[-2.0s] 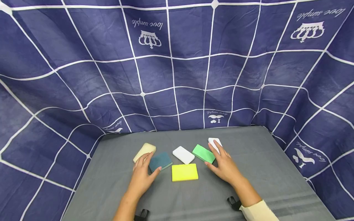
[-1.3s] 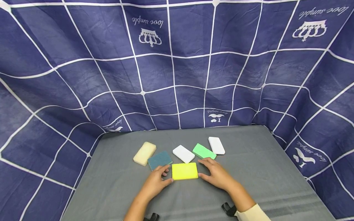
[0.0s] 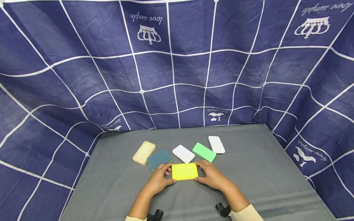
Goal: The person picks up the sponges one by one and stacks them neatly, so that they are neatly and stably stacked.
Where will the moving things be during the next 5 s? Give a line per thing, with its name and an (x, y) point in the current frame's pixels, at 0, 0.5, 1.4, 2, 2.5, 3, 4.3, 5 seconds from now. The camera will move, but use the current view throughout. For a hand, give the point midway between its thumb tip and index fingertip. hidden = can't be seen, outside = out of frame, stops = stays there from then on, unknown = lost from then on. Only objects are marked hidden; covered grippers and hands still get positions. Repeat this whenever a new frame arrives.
white sponge: (184, 154) (184, 154) (184, 154) (184, 154) (184, 154) (183, 153) (184, 163) (185, 169)
right hand: (193, 173) (197, 167) (194, 161) (190, 161) (189, 160) (188, 161) (191, 165) (191, 170)

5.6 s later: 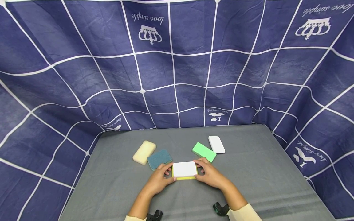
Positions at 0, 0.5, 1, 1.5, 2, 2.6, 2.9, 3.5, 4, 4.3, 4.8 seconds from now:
right hand: (192, 171) (190, 171) (190, 171) (190, 171) (191, 170) (198, 158) (204, 152) (214, 148) (219, 148) stops

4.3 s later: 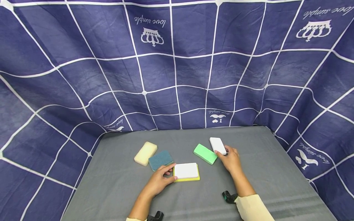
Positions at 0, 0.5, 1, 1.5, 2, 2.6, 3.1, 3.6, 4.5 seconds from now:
white sponge: (218, 146) (218, 146) (218, 146) (217, 144) (213, 144) (202, 149) (194, 158) (189, 165) (186, 169)
right hand: (221, 151) (220, 151) (221, 152) (221, 150) (218, 150) (210, 154) (202, 162) (196, 168) (193, 170)

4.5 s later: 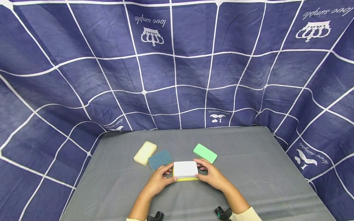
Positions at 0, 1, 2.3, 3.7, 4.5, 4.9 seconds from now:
right hand: (192, 170) (192, 170) (201, 158) (212, 158) stops

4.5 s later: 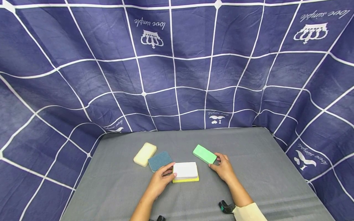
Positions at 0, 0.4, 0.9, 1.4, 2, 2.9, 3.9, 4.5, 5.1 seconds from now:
green sponge: (205, 155) (205, 155) (205, 152) (203, 152) (197, 156) (191, 164) (186, 168) stops
right hand: (212, 161) (212, 161) (212, 159) (211, 158) (205, 161) (199, 168) (193, 170) stops

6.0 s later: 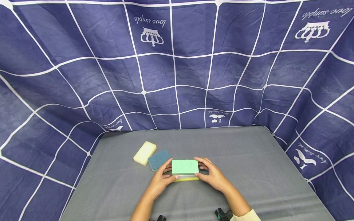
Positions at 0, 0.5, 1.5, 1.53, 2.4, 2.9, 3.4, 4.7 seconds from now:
left hand: (173, 168) (173, 167) (163, 161) (162, 161) (150, 162) (149, 164) stops

